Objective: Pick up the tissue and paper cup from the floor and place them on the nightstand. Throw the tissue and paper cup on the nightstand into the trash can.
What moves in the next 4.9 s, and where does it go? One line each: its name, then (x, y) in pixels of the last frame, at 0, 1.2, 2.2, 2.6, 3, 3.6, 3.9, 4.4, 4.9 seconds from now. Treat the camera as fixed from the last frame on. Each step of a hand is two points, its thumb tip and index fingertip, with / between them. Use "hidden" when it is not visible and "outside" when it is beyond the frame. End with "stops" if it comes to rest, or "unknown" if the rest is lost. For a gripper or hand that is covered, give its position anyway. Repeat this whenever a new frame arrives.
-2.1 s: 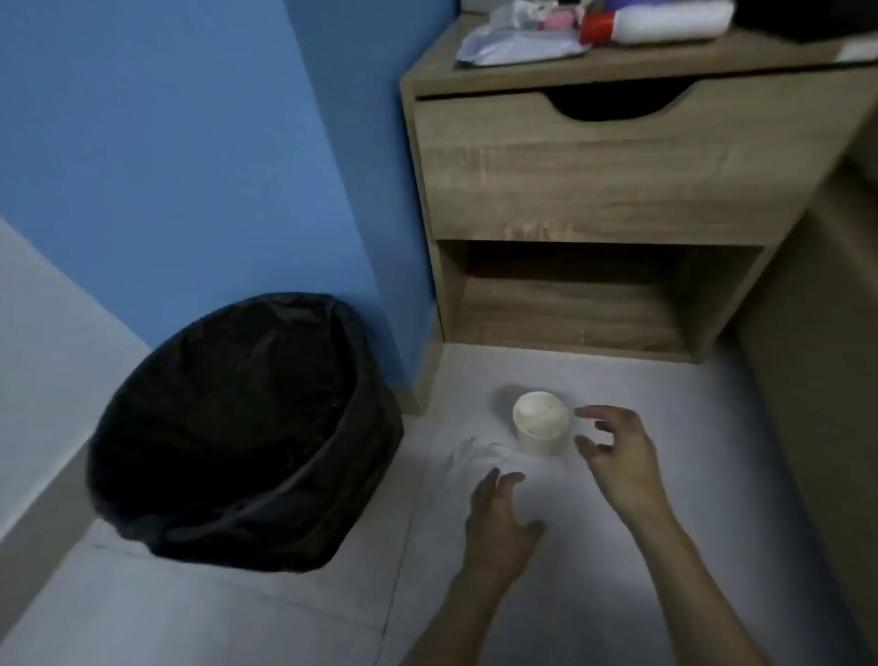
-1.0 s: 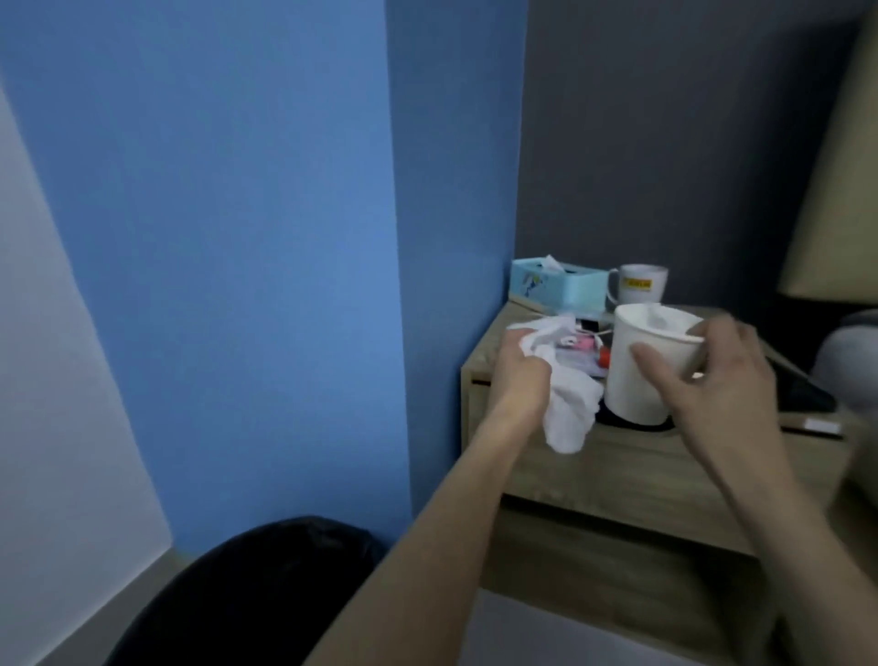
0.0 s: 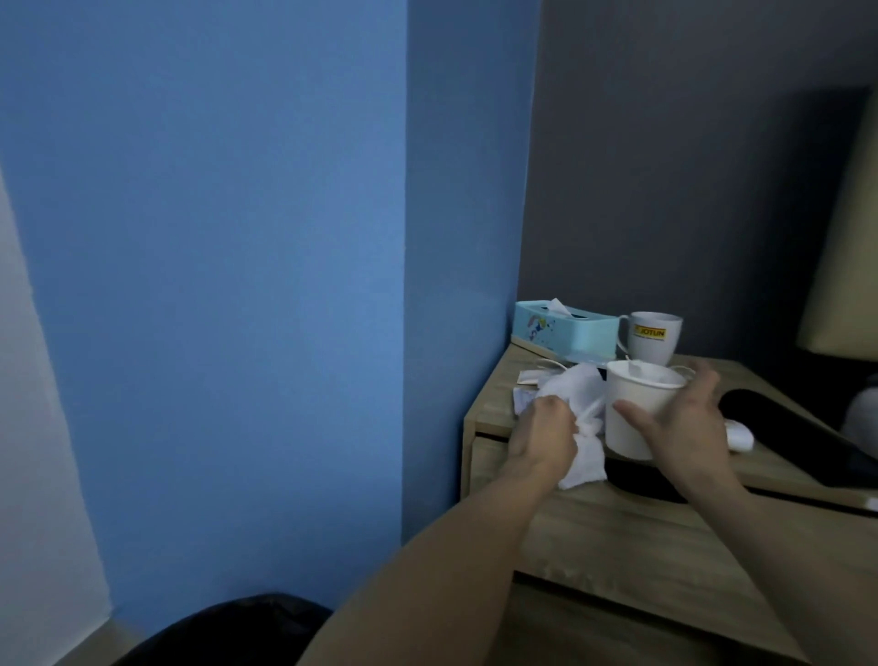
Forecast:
crumpled white tissue: (579, 412) (544, 386) stops
white paper cup: (639, 408) (619, 394) stops
left hand: (570, 421)/(562, 423) (587, 450)/(573, 413) (585, 502)/(588, 437) (697, 334)/(716, 340) unknown
right hand: (620, 404)/(687, 362) (615, 497)/(636, 444) (652, 520)/(650, 441) (823, 367)/(775, 347) unknown

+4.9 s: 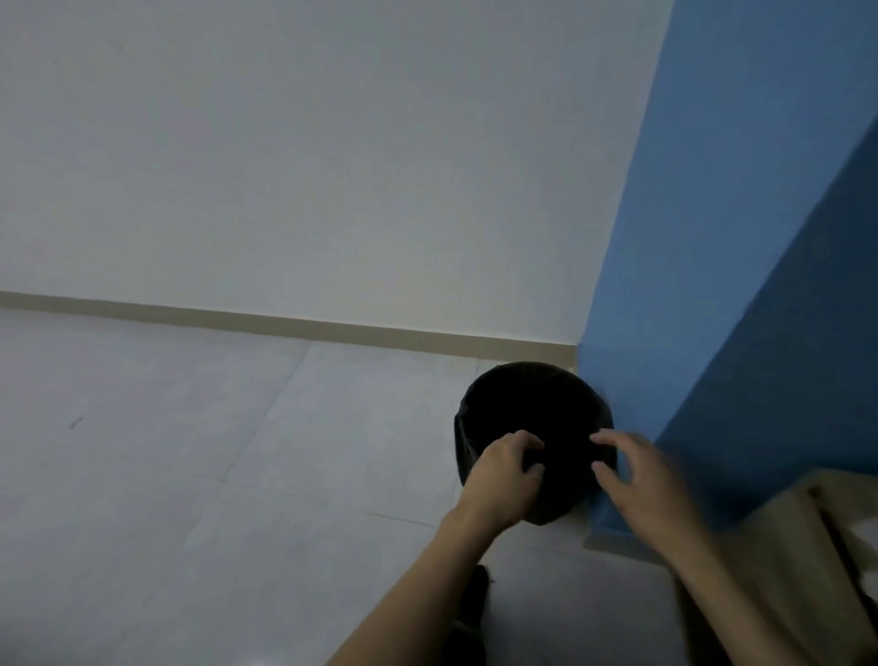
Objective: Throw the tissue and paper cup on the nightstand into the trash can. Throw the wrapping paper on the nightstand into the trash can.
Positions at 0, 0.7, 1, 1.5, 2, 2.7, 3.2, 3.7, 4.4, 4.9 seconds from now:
crumpled white tissue: outside outside outside outside outside outside (640, 517) (508, 571) (540, 581) (559, 587)
white paper cup: outside outside outside outside outside outside (781, 562) (580, 595) hidden hidden
trash can with black liner: (532, 433) (537, 444) (535, 522) (569, 625) (591, 626) stops
left hand: (539, 461)/(541, 438) (508, 500)/(523, 491) (510, 605)/(521, 601) outside/(582, 663) outside outside (644, 530)/(648, 497) (524, 581)/(492, 564) (786, 550)/(743, 544) outside/(853, 577)
right hand: (593, 461)/(586, 431) (559, 509)/(542, 508) (570, 641)/(556, 641) outside/(587, 661) outside outside (772, 606)/(831, 522) (559, 609)/(619, 537) outside outside

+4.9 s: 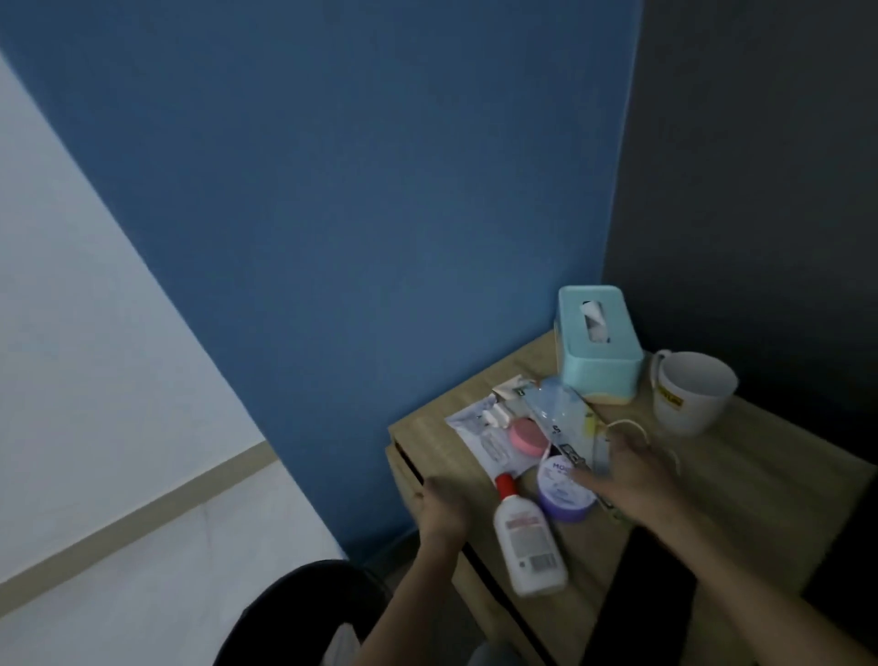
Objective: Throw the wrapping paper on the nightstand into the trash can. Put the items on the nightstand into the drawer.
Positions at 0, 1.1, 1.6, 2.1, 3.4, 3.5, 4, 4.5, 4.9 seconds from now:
trash can with black liner: (302, 621) (302, 621) outside outside (239, 545) stops
printed blue-green wrapper: (576, 428) (300, 562) outside outside (259, 538) stops
wooden drawer: (469, 577) (469, 577) (469, 577) (469, 577) (469, 577) (469, 577) (469, 577) (486, 595) (496, 618)
left hand: (448, 483)/(429, 479) (278, 559)/(305, 547) outside outside (181, 598)/(198, 588) (190, 604)/(202, 592) (424, 586)/(435, 574) (477, 564)/(479, 563) (507, 574)/(499, 582)
right hand: (568, 475)/(595, 439) (249, 652)/(304, 556) (342, 661)/outside (368, 652)/outside (304, 503)/(295, 517) (310, 496)/(300, 509) (495, 566)/(489, 535) (559, 616)/(570, 574) (558, 641)/(577, 567)

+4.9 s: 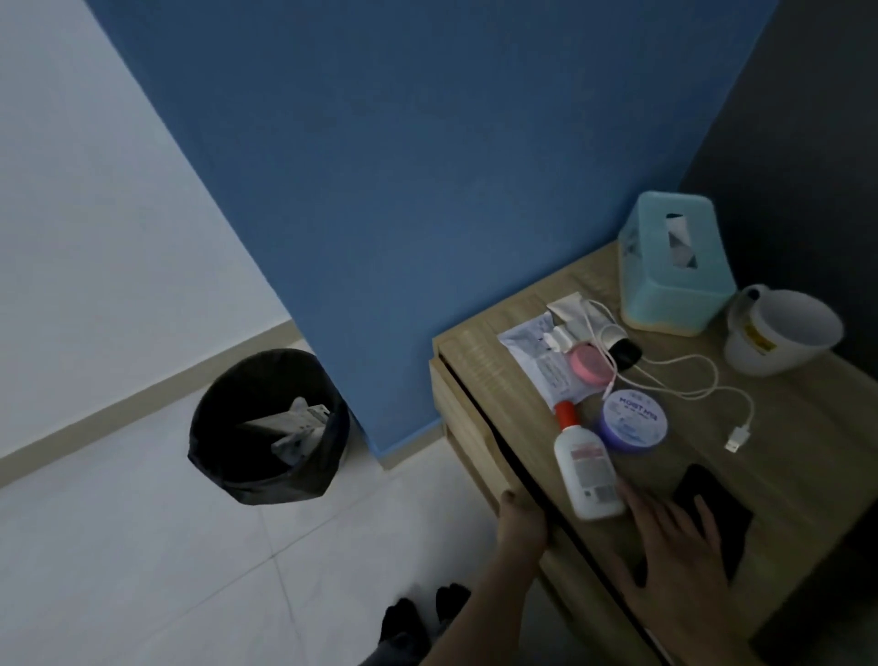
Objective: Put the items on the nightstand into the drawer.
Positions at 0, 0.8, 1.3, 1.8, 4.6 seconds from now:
wooden drawer: (521, 515) (519, 483) (496, 501) (482, 524) (459, 531)
left hand: (549, 491)/(534, 492) (516, 532)/(500, 527) (470, 569)/(465, 566) (413, 602)/(366, 578) (483, 558)/(457, 532)
right hand: (613, 565)/(628, 498) (595, 542)/(621, 464) (599, 541)/(623, 471) (608, 537)/(628, 474) (514, 556)/(503, 518)

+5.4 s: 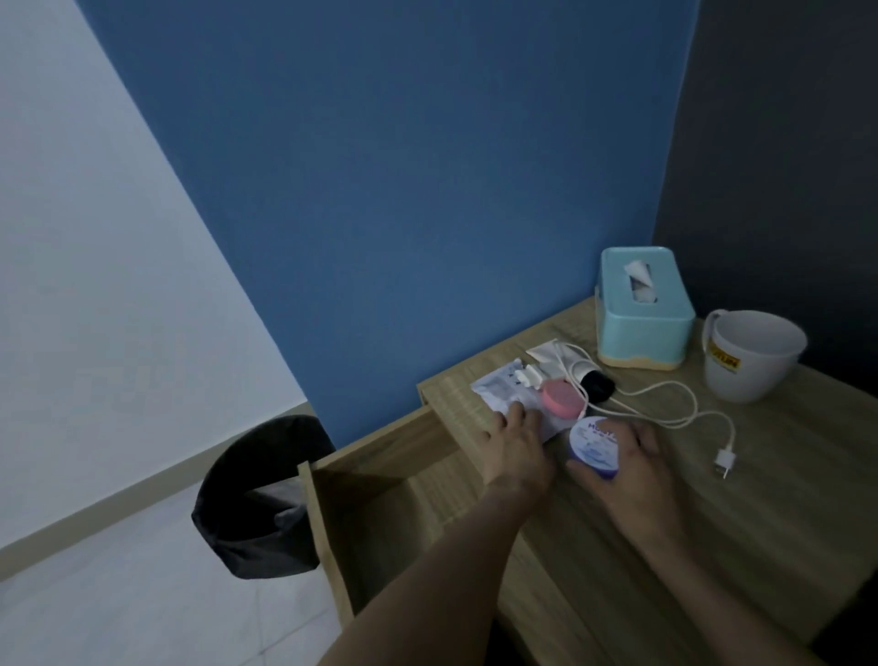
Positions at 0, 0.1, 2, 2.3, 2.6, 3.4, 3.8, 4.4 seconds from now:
round purple jar: (598, 446) (599, 450) (443, 548) (442, 541) stops
flat pale wipes packet: (513, 398) (507, 403) (380, 550) (388, 554) stops
small round pink case: (561, 398) (561, 398) (561, 398) (561, 398) (564, 398) (528, 432) (474, 463) hidden
white charger plug: (531, 376) (531, 376) (531, 376) (531, 376) (531, 376) (524, 392) (515, 432) (465, 571)
left hand: (554, 442)/(537, 414) (552, 441)/(530, 416) (425, 558)/(391, 535) (471, 454)/(463, 427) (585, 439)/(579, 396) (531, 442)/(525, 421) (487, 472)/(469, 446) (433, 593)/(415, 552)
right hand: (571, 463)/(600, 426) (572, 471)/(604, 433) (431, 555)/(444, 504) (514, 454)/(511, 415) (694, 457)/(718, 424) (519, 406)/(518, 372) (524, 427)/(523, 411) (457, 585)/(477, 565)

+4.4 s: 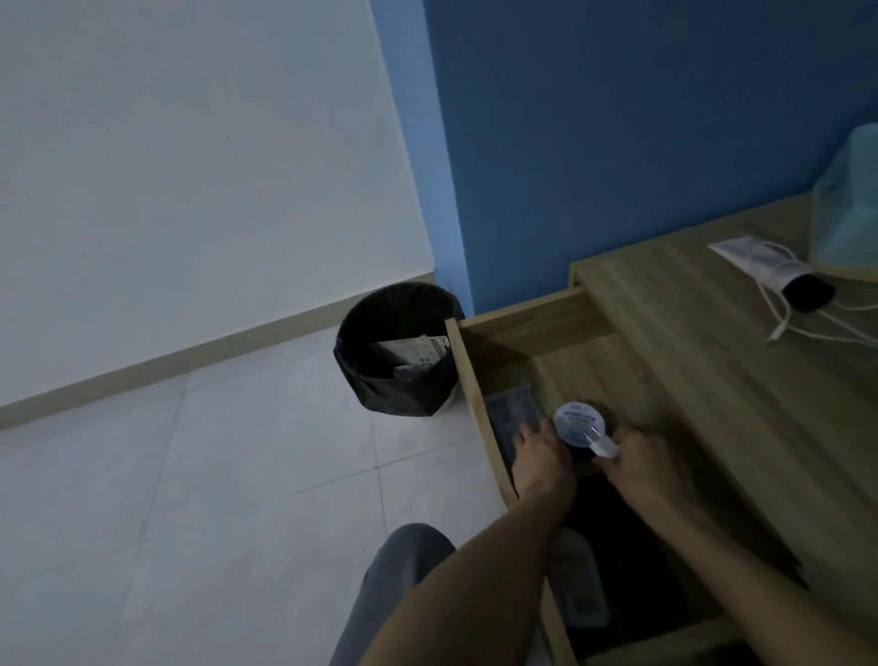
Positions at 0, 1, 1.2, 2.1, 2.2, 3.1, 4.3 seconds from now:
white tube with black cap: (774, 269) (774, 269) (774, 269) (816, 327) (823, 325) (782, 301) (522, 412)
left hand: (566, 455)/(548, 419) (686, 337)/(703, 297) (760, 337)/(775, 291) (842, 356)/(861, 314) (850, 354)/(869, 312) (734, 247)/(766, 273) (494, 378)/(493, 352)
right hand: (597, 453)/(615, 441) (776, 304)/(769, 278) outside outside/(875, 323) outside (777, 313)/(770, 299) (534, 402)/(529, 386)

